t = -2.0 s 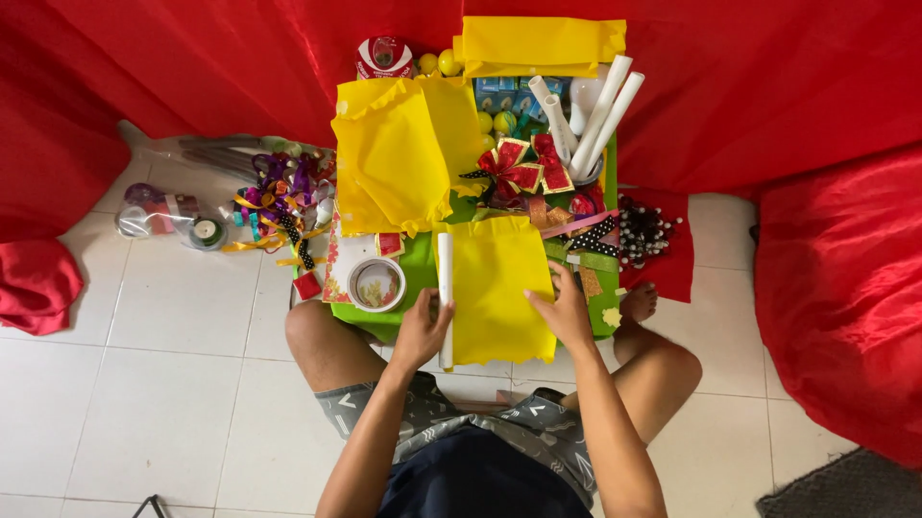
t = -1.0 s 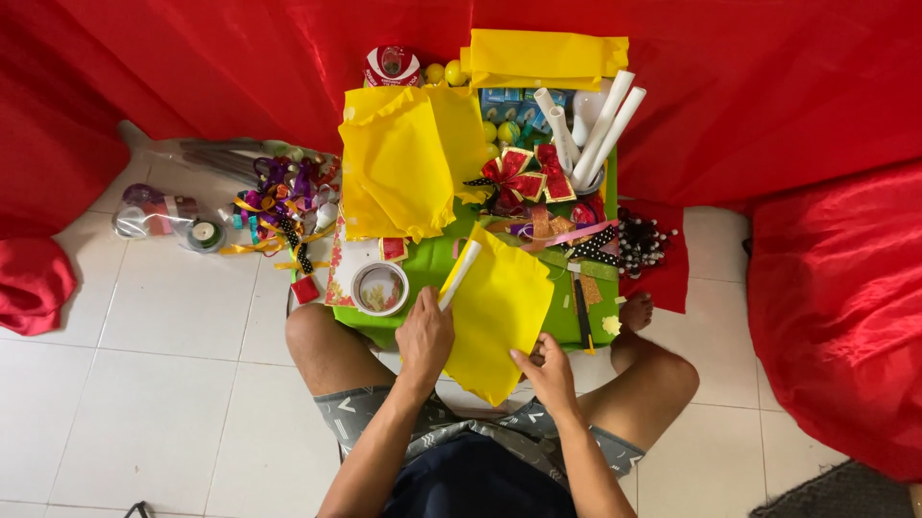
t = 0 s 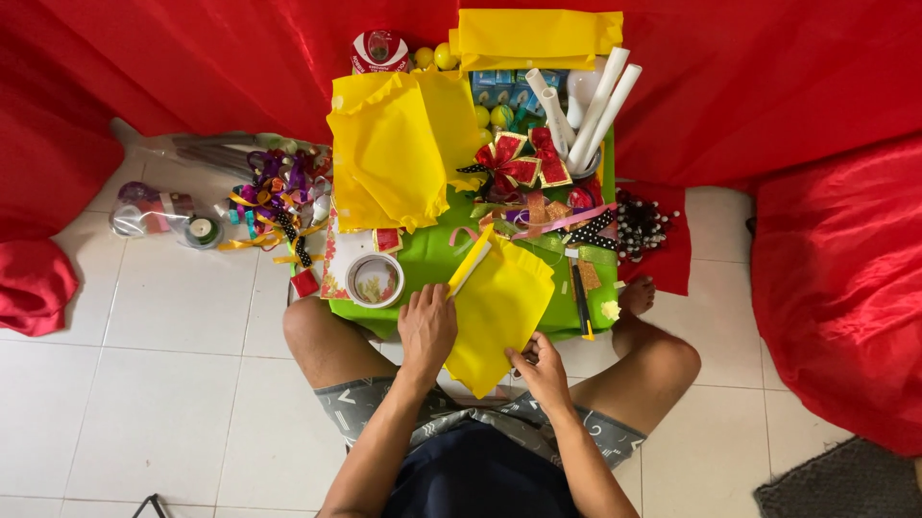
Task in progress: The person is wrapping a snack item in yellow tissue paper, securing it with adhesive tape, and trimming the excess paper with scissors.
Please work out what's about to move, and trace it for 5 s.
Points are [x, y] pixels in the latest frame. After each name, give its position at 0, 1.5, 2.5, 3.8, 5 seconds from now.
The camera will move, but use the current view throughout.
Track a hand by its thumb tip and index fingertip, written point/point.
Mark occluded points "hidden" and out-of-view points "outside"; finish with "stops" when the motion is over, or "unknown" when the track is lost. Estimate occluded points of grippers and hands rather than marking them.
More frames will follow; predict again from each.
yellow tissue paper sheet: [493, 309] [495, 313] [509, 304] [489, 272] [487, 274]
left hand: [449, 299]/[446, 293] [459, 306]/[455, 285] [478, 317]/[469, 300] [474, 306]/[466, 292] [456, 298]/[457, 282]
right hand: [506, 350]/[514, 340] [505, 351]/[513, 339] [524, 345]/[526, 335] [493, 346]/[497, 334] [513, 359]/[519, 327]

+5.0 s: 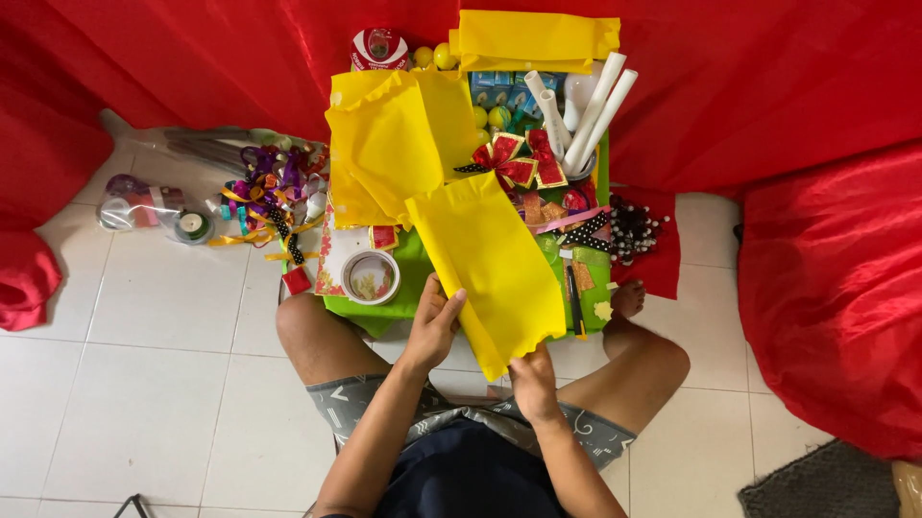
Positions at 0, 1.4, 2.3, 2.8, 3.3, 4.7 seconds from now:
yellow tissue paper sheet: [487, 272] [531, 346] [514, 326] [485, 301] [477, 301] [489, 290]
left hand: [456, 296]/[457, 279] [490, 338]/[480, 317] [493, 334]/[489, 314] [471, 312]/[463, 303] [455, 302]/[437, 287] [460, 303]/[468, 290]
right hand: [512, 357]/[517, 325] [558, 379]/[553, 340] [557, 282]/[551, 289] [510, 273]/[510, 265] [504, 334]/[514, 313] [516, 328]/[519, 316]

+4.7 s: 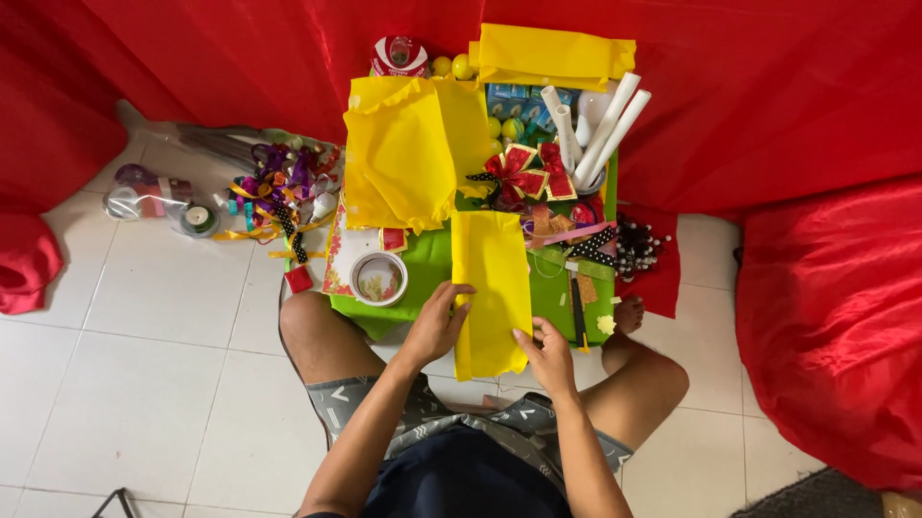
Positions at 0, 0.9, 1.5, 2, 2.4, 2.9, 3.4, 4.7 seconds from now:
left hand: [463, 304]/[471, 292] [456, 303]/[466, 288] [450, 305]/[460, 291] [462, 299]/[468, 286] [462, 283]/[469, 275] [453, 285]/[471, 279] [458, 283]/[463, 277] [456, 285]/[467, 271]
right hand: [516, 332]/[520, 322] [509, 338]/[518, 328] [508, 339]/[514, 328] [520, 328]/[526, 318] [523, 309]/[531, 299] [516, 289]/[515, 295] [508, 294]/[509, 306] [513, 294]/[513, 301]

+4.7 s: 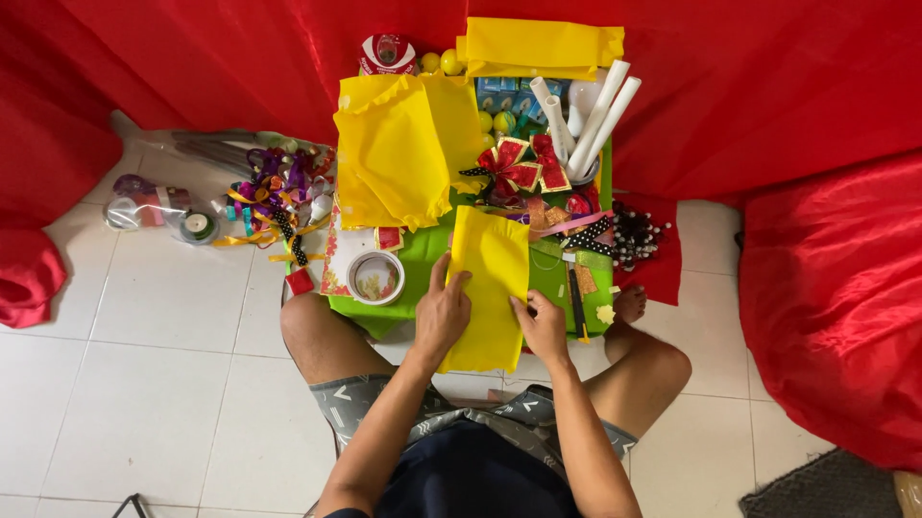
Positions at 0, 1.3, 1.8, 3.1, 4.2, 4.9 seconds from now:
small black scissors: [575, 298] [575, 298] [575, 298] [536, 296] [549, 283] [554, 284]
left hand: [456, 290]/[466, 276] [459, 299]/[468, 286] [451, 300]/[451, 292] [445, 294]/[438, 285] stops
right hand: [513, 296]/[513, 304] [514, 297]/[515, 298] [499, 300]/[504, 284] [505, 312]/[519, 300] [515, 297]/[527, 284] [519, 299]/[528, 288]

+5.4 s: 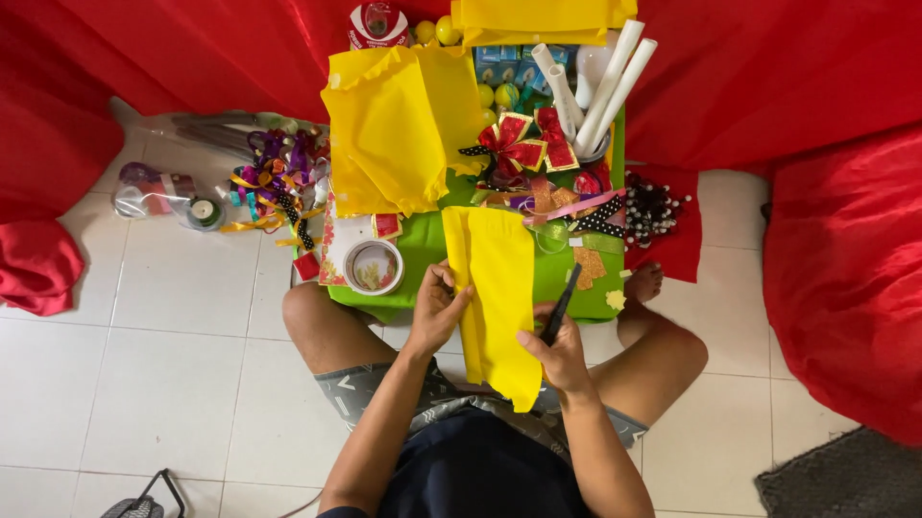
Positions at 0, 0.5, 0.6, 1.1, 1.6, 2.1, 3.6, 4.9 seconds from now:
yellow tissue paper sheet: [494, 301] [497, 306] [496, 306] [509, 307] [513, 308] [515, 309] [501, 251] [501, 266]
small black scissors: [560, 307] [567, 320] [568, 318] [581, 319] [584, 320] [606, 313] [584, 267] [508, 237]
left hand: [469, 287]/[448, 287] [473, 291]/[461, 295] [472, 291]/[465, 293] [464, 291]/[488, 274] [474, 291]/[461, 291] [482, 308]/[455, 314] [459, 259]/[480, 255] [471, 284]/[451, 270]
right hand: [520, 334]/[525, 320] [522, 356]/[531, 341] [522, 354]/[532, 338] [534, 353]/[542, 337] [537, 355]/[548, 339] [558, 350]/[566, 329] [548, 277]/[550, 276] [502, 242]/[505, 235]

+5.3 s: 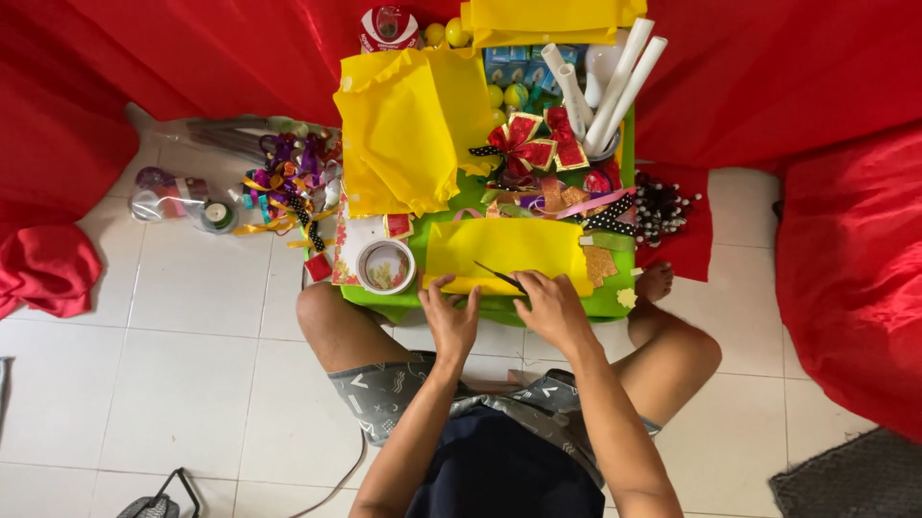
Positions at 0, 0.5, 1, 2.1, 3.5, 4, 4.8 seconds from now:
small black scissors: [504, 278] [513, 290] [517, 301] [516, 293] [579, 306] [587, 303] [589, 296]
left hand: [475, 289]/[453, 278] [460, 312]/[446, 291] [454, 277]/[469, 258] [468, 208]/[472, 216] [456, 316]/[458, 303] [449, 312]/[447, 307] [480, 309]/[489, 312]
right hand: [519, 299]/[513, 278] [530, 300]/[522, 290] [533, 308]/[523, 296] [539, 300]/[522, 285] [576, 317]/[579, 308] [585, 315]/[584, 312] [584, 309]/[583, 306]

